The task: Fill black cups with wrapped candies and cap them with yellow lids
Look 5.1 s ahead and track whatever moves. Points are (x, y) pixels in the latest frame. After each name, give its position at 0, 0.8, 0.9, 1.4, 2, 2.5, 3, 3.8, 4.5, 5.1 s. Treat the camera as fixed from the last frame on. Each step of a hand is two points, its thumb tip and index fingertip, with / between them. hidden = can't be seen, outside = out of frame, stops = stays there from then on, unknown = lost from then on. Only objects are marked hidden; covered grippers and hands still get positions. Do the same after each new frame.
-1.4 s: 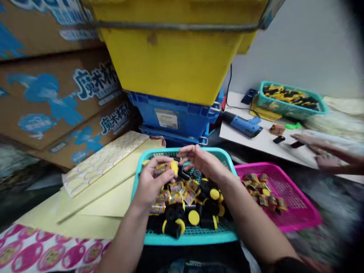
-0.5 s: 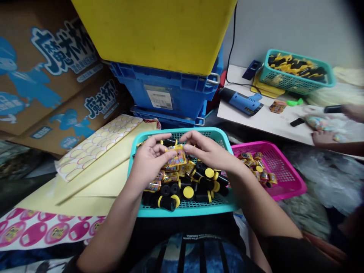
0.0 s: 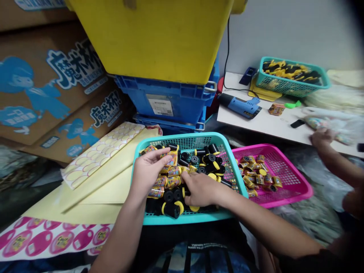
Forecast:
orange printed label sleeve: (171, 158) (165, 154) (165, 154) (165, 154) (167, 159) (169, 161) (172, 166) hidden hidden hidden
black cup with yellow lid: hidden (186, 160) (186, 161) (180, 151) (175, 157) (175, 160) (178, 165) hidden hidden hidden
left hand: (173, 155)/(169, 149) (161, 149)/(162, 147) (162, 149)/(163, 148) (162, 149)/(164, 146) (177, 163)/(173, 152) (183, 165)/(176, 155) (186, 174)/(182, 160) (158, 195)/(166, 178) (263, 188)/(263, 146) (153, 179)/(155, 173)
right hand: (185, 201)/(183, 184) (188, 153)/(182, 154) (188, 155)/(182, 154) (183, 157)/(181, 148) (183, 155)/(176, 146) (183, 156)/(173, 154) (184, 165)/(175, 156) (178, 179)/(174, 174) (299, 130)/(291, 121) (177, 167)/(170, 164)

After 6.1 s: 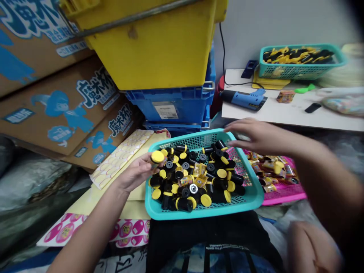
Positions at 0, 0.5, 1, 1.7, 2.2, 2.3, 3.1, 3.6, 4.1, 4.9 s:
labelled black cup with yellow lid: (158, 159) (171, 158) (182, 158) (183, 162) (184, 166) (183, 164) (184, 157) hidden hidden hidden
labelled black cup with yellow lid: hidden hidden hidden hidden hidden hidden hidden hidden (153, 164) (237, 142)
labelled black cup with yellow lid: hidden hidden hidden hidden hidden hidden hidden hidden (179, 158) (279, 135)
left hand: (153, 165)/(158, 158) (170, 167)/(171, 157) (181, 166)/(182, 156) (186, 171)/(186, 158) (187, 173)/(187, 159) (187, 171)/(187, 157) (191, 164)/(190, 150) (167, 170)/(166, 160) (152, 154)/(152, 152) (241, 137)/(230, 140)
right hand: (229, 146)/(224, 137) (172, 161)/(172, 154) (184, 164)/(181, 159) (193, 166)/(184, 155) (194, 169)/(183, 157) (192, 165)/(179, 152) (189, 160)/(176, 145) (209, 160)/(199, 155) (184, 166)/(177, 160) (269, 143)/(272, 136)

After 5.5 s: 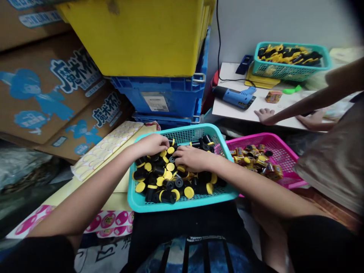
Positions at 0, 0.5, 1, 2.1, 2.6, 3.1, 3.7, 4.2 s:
orange printed label sleeve: hidden hidden hidden (181, 161) (169, 141) (168, 131) (157, 127) (159, 132)
left hand: (168, 148)/(169, 150) (188, 161)/(191, 161) (185, 159)/(189, 155) (173, 165)/(178, 167) (172, 145)/(166, 134) (165, 136)/(159, 128) (155, 126)/(152, 123) (155, 129)/(157, 131)
right hand: (184, 166)/(175, 166) (235, 141)/(234, 133) (203, 146)/(199, 146) (185, 140)/(187, 158) (170, 143)/(175, 147) (165, 131)/(170, 131) (167, 134)/(170, 135) (172, 124)/(171, 119)

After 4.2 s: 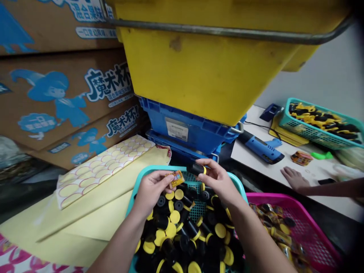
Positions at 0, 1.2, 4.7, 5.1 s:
orange printed label sleeve: (177, 179) (175, 188) hidden hidden
black cup with yellow lid: (197, 168) (183, 187) hidden hidden
left hand: (175, 175)/(174, 175) (187, 194)/(184, 181) unknown
right hand: (197, 176)/(195, 165) (188, 185)/(174, 178) (184, 208)/(185, 209) (198, 218)/(200, 224)

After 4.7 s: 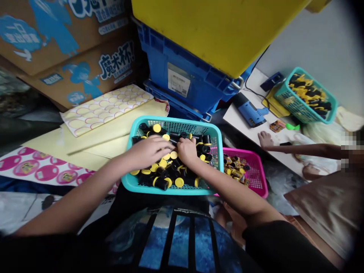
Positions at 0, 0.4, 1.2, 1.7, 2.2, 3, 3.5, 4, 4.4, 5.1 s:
orange printed label sleeve: hidden (188, 144) (184, 137) (175, 137) (178, 137) (186, 141) (188, 140) hidden hidden hidden
black cup with yellow lid: hidden hidden hidden hidden (200, 137) (194, 143) (194, 142) hidden hidden hidden
right hand: (177, 147)/(178, 149) (190, 146)/(190, 152) (187, 139)/(184, 141) (192, 161)/(181, 162) (200, 145)/(198, 134) (200, 140)/(191, 137) (208, 140)/(191, 137) unknown

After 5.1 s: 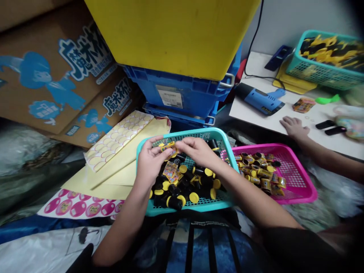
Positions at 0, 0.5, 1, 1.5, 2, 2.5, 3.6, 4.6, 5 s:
orange printed label sleeve: (167, 146) (159, 151) (162, 150) (164, 155) (169, 158) hidden hidden hidden hidden
black cup with yellow lid: hidden hidden (173, 146) (172, 152) (177, 155) hidden hidden hidden hidden
orange printed label sleeve: (171, 171) (171, 171) (171, 171) (171, 171) (171, 171) (171, 171) (163, 165) (163, 166) (168, 165)
left hand: (172, 149)/(162, 139) (156, 149)/(155, 147) (158, 149)/(158, 147) (175, 157)/(172, 148) (179, 158)/(174, 149) (176, 162)/(176, 156) (160, 162)/(165, 161) (163, 162)/(156, 154) (169, 162)/(166, 156)
right hand: (178, 142)/(181, 152) (171, 157)/(170, 156) (179, 147)/(179, 136) (178, 153)/(175, 143) (178, 149)/(170, 150) (254, 148)/(256, 146) (185, 165)/(179, 158) (191, 163)/(183, 155) (188, 169)/(189, 158)

